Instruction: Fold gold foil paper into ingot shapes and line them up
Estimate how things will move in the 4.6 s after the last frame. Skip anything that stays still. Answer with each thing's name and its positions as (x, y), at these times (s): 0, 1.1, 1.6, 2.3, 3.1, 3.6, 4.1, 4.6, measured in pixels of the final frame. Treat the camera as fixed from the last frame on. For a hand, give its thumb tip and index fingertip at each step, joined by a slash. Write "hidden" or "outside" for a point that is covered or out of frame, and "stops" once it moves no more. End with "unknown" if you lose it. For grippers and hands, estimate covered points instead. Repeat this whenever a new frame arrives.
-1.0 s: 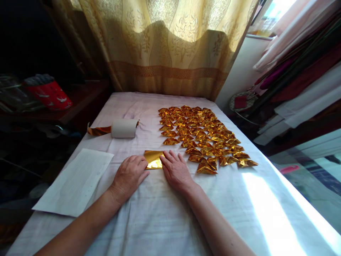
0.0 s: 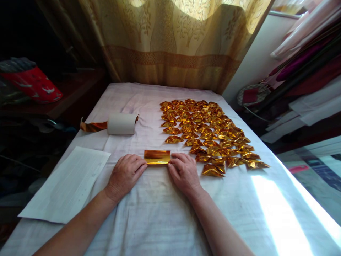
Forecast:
left hand: (145, 165)/(145, 165) (145, 162)/(141, 167) (146, 162)/(142, 165) (163, 181)/(162, 167) (161, 181)/(161, 168) (148, 178)/(149, 169) (149, 178)/(148, 169) (146, 180)/(148, 169)
right hand: (170, 163)/(168, 165) (169, 161)/(170, 166) (169, 161)/(170, 166) (169, 161)/(170, 166) (168, 163)/(168, 163) (172, 163)/(167, 163) (161, 171)/(155, 165) (161, 181)/(158, 165)

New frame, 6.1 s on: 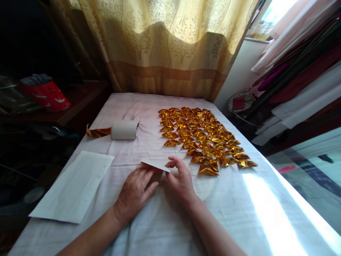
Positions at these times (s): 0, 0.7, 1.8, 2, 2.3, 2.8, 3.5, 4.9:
left hand: (155, 181)/(155, 169) (145, 171)/(151, 165) (149, 179)/(149, 179) (149, 176)/(146, 179) (149, 175)/(146, 178) (147, 174)/(147, 170) (149, 175)/(151, 175) (147, 179)/(147, 179)
right hand: (171, 172)/(168, 160) (165, 172)/(164, 158) (168, 175)/(166, 175) (167, 172)/(167, 174) (167, 170)/(170, 174) (168, 171)/(168, 166) (171, 169)/(170, 172) (168, 176)/(167, 167)

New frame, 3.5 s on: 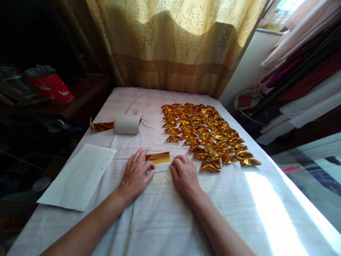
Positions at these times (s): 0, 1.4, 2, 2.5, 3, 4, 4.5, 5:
gold foil paper sheet: (158, 161) (157, 163) (161, 170) (163, 169) (161, 169) (159, 163) stops
left hand: (151, 169)/(152, 169) (149, 173)/(148, 172) (147, 167)/(140, 150) (159, 184)/(161, 169) (158, 183)/(159, 175) (157, 180)/(161, 168) (160, 183)/(162, 170) (160, 181)/(161, 170)
right hand: (172, 164)/(172, 167) (169, 171)/(168, 162) (173, 167)/(169, 168) (171, 175)/(170, 159) (169, 178)/(165, 171) (166, 162)/(168, 165) (167, 161)/(168, 161) (165, 166)/(167, 159)

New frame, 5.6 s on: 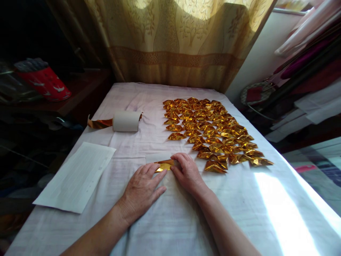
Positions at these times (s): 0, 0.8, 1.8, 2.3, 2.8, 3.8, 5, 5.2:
left hand: (164, 186)/(166, 172) (147, 187)/(151, 175) (149, 185)/(154, 176) (153, 177)/(151, 177) (151, 172)/(150, 174) (151, 172)/(148, 172) (149, 170)/(152, 170) (150, 172)/(157, 170)
right hand: (174, 166)/(170, 160) (180, 163)/(172, 157) (168, 174)/(160, 167) (158, 176)/(155, 173) (157, 173)/(156, 176) (159, 171)/(160, 172) (163, 172)/(161, 174) (173, 170)/(165, 166)

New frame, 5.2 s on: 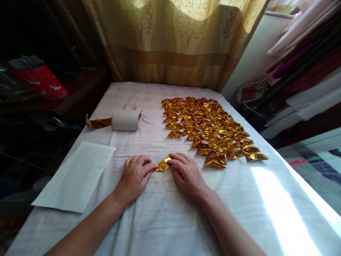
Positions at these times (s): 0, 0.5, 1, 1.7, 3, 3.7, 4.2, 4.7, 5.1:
gold foil paper sheet: (163, 164) (165, 164) (159, 167) (157, 163) (155, 162) (155, 164) (154, 165) (155, 165) (156, 171)
left hand: (151, 170)/(157, 167) (162, 169)/(157, 170) (148, 168)/(155, 167) (156, 182)/(160, 174) (157, 181)/(161, 173) (156, 184)/(161, 174) (152, 179)/(158, 176) (146, 171)/(150, 165) (150, 173)/(152, 170)
right hand: (174, 167)/(166, 163) (173, 168)/(165, 163) (167, 171)/(163, 172) (166, 168)/(166, 170) (165, 167)/(166, 168) (164, 171)/(160, 173) (161, 174)/(160, 171) stops

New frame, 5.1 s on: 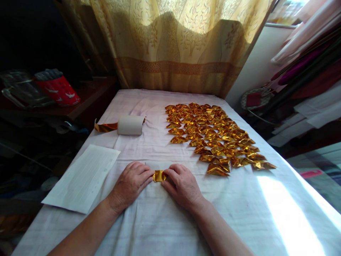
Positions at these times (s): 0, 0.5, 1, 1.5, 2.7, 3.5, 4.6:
gold foil paper sheet: (159, 176) (159, 177) (159, 176) (158, 172) (157, 171) (159, 172) (166, 172)
left hand: (152, 177)/(155, 174) (155, 182)/(155, 177) (152, 177)/(155, 177) (151, 173)/(153, 167) (152, 173)/(152, 172) (142, 178)/(151, 175) (160, 172)/(164, 168)
right hand: (163, 182)/(164, 176) (166, 176)/(164, 175) (167, 175)/(164, 176) (165, 170)/(166, 173) (159, 181)/(160, 164) (168, 183)/(167, 167) (172, 183)/(169, 172)

